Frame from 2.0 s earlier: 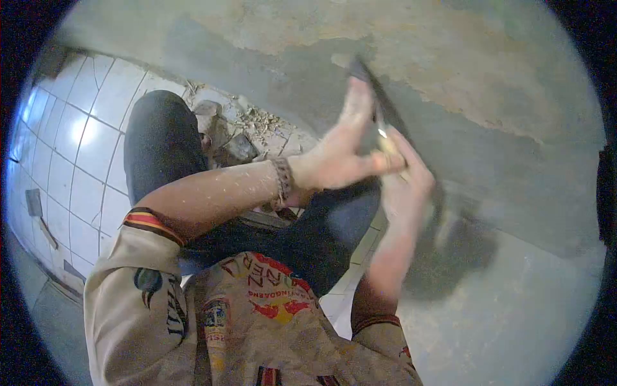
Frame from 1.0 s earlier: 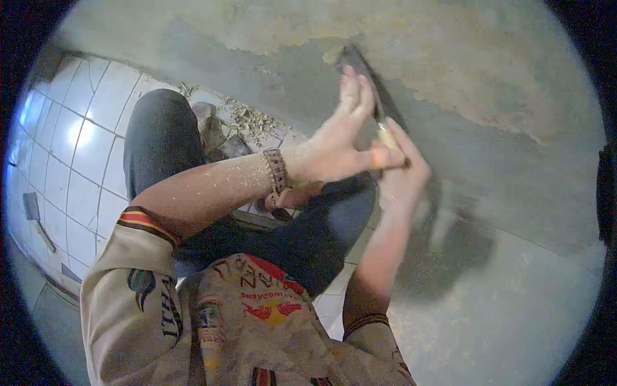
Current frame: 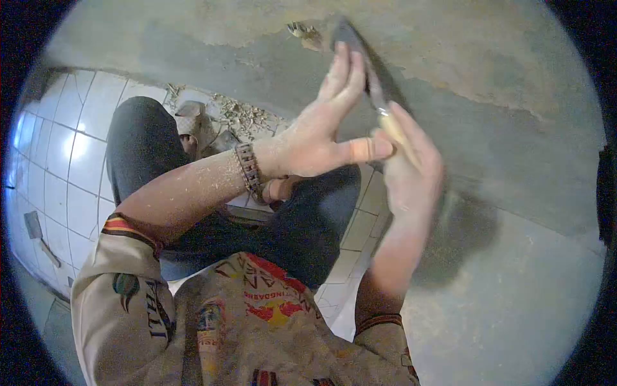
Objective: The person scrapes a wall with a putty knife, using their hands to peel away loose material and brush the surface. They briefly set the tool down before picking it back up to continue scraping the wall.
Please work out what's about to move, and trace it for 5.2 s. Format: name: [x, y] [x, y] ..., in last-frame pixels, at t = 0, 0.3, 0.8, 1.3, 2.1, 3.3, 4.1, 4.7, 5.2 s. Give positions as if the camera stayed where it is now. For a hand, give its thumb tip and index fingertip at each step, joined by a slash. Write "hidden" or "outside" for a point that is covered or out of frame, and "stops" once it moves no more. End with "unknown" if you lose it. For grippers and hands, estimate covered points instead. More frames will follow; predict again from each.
putty knife with wooden handle: [374, 91] [381, 89] [358, 72] [343, 76] [374, 85] [330, 79] [330, 65] [332, 71] [306, 75]
left hand: [384, 161]/[357, 58] [382, 163]/[361, 54] [374, 134]/[338, 41] [365, 115]/[320, 48] [375, 154]/[339, 57] [354, 113]/[327, 49] [345, 69]/[304, 39] [360, 101]/[303, 53] [330, 69]/[324, 75]
right hand: [380, 135]/[391, 112] [386, 134]/[397, 106] [374, 111]/[382, 87] [368, 100]/[381, 80] [384, 122]/[389, 95] [345, 113]/[350, 88] [341, 78]/[339, 69] [345, 100]/[350, 72] [329, 106]/[334, 84]

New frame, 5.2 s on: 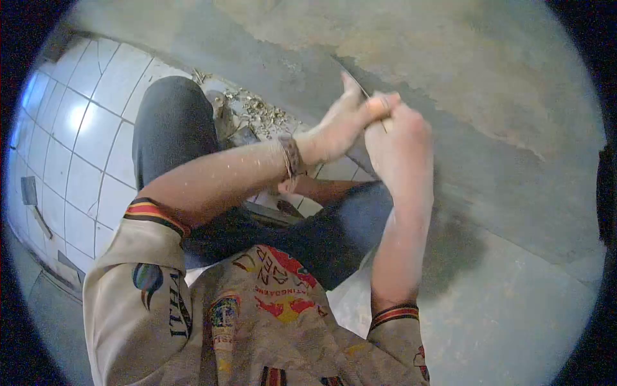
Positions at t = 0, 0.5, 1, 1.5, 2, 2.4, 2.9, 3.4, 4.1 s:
putty knife with wooden handle: [366, 95] [388, 102] [399, 108] [382, 100] [379, 94] [361, 86] [374, 95] [371, 93] [354, 86]
left hand: [397, 98]/[371, 94] [414, 115]/[377, 79] [424, 120]/[395, 78] [411, 109]/[368, 78] [403, 98]/[354, 69] [396, 91]/[358, 77] [399, 106]/[360, 73] [390, 87]/[354, 66] [378, 96]/[377, 88]
right hand: [387, 126]/[389, 108] [401, 123]/[409, 106] [405, 147]/[407, 131] [396, 124]/[395, 105] [392, 113]/[391, 108] [380, 117]/[381, 102] [379, 116]/[381, 100] [379, 122]/[380, 111] [364, 112]/[365, 108]

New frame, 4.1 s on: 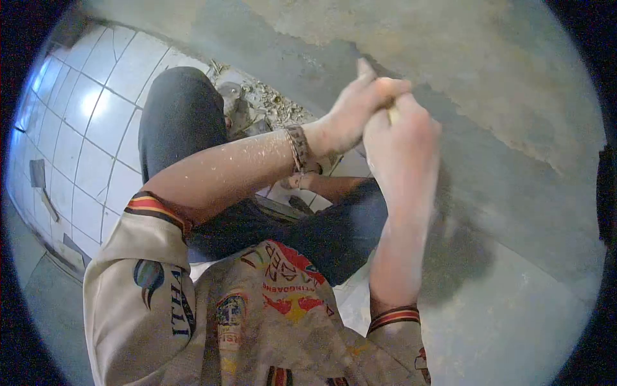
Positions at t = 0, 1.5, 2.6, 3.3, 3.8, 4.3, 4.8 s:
putty knife with wooden handle: [379, 85] [377, 97] [367, 85] [363, 117] [386, 168] [478, 179] [502, 182]
left hand: [404, 96]/[402, 88] [389, 100]/[397, 92] [357, 54]/[371, 72] [360, 73]/[364, 87] [422, 121]/[390, 65] [481, 197]/[473, 141] [499, 209]/[490, 142]
right hand: [389, 112]/[389, 108] [385, 114]/[383, 113] [359, 92]/[359, 90] [359, 129]/[366, 111] [389, 184]/[391, 174] [484, 205]/[486, 195] [510, 208]/[510, 200]

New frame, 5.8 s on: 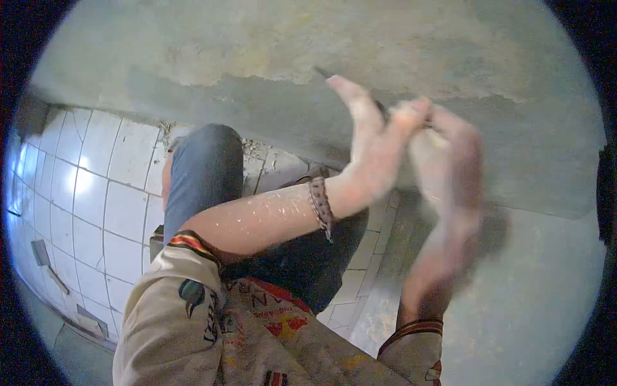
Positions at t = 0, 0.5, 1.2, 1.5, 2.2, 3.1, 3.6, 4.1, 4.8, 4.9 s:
putty knife with wooden handle: [382, 108] [401, 117] [436, 129] [493, 144] [446, 134] [457, 152] [454, 147] [418, 141] [392, 139] [419, 135]
left hand: [433, 126]/[363, 92] [440, 138]/[369, 94] [464, 151]/[407, 107] [498, 191]/[456, 98] [467, 182]/[412, 102] [467, 203]/[432, 119] [453, 197]/[428, 117] [432, 174]/[384, 108] [410, 165]/[365, 105] [404, 158]/[352, 106]
right hand: [433, 126]/[435, 117] [434, 147]/[433, 141] [460, 150]/[458, 142] [516, 170]/[511, 164] [474, 157]/[473, 149] [477, 177]/[477, 172] [465, 170]/[466, 162] [431, 170]/[438, 156] [409, 166]/[412, 147] [436, 168]/[443, 152]

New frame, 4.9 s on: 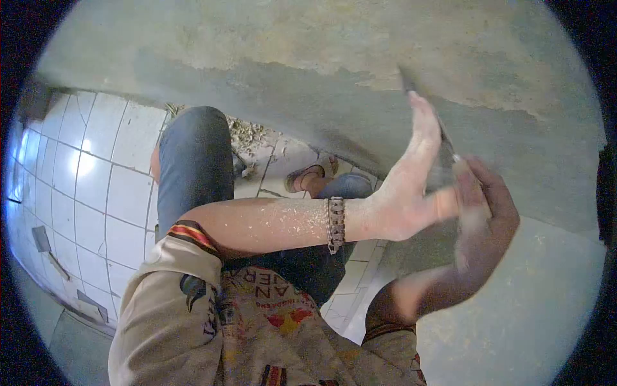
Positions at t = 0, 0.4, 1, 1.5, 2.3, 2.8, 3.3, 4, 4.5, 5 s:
putty knife with wooden handle: [446, 142] [427, 142] [423, 145] [387, 125] [408, 140] [347, 117] [370, 129] [342, 134] [310, 123] [328, 127]
left hand: [430, 162]/[381, 104] [451, 179]/[395, 99] [440, 160]/[374, 101] [415, 129]/[412, 114] [421, 150]/[368, 99] [380, 118]/[338, 96] [392, 164]/[345, 99] [345, 157]/[322, 107] [334, 146]/[304, 103] [316, 128]/[285, 95]
right hand: [462, 177]/[467, 161] [432, 156]/[438, 145] [428, 166]/[434, 152] [403, 144]/[409, 135] [427, 164]/[428, 147] [377, 133]/[380, 119] [385, 156]/[387, 144] [360, 171]/[360, 157] [326, 145]/[327, 138] [340, 153]/[339, 145]

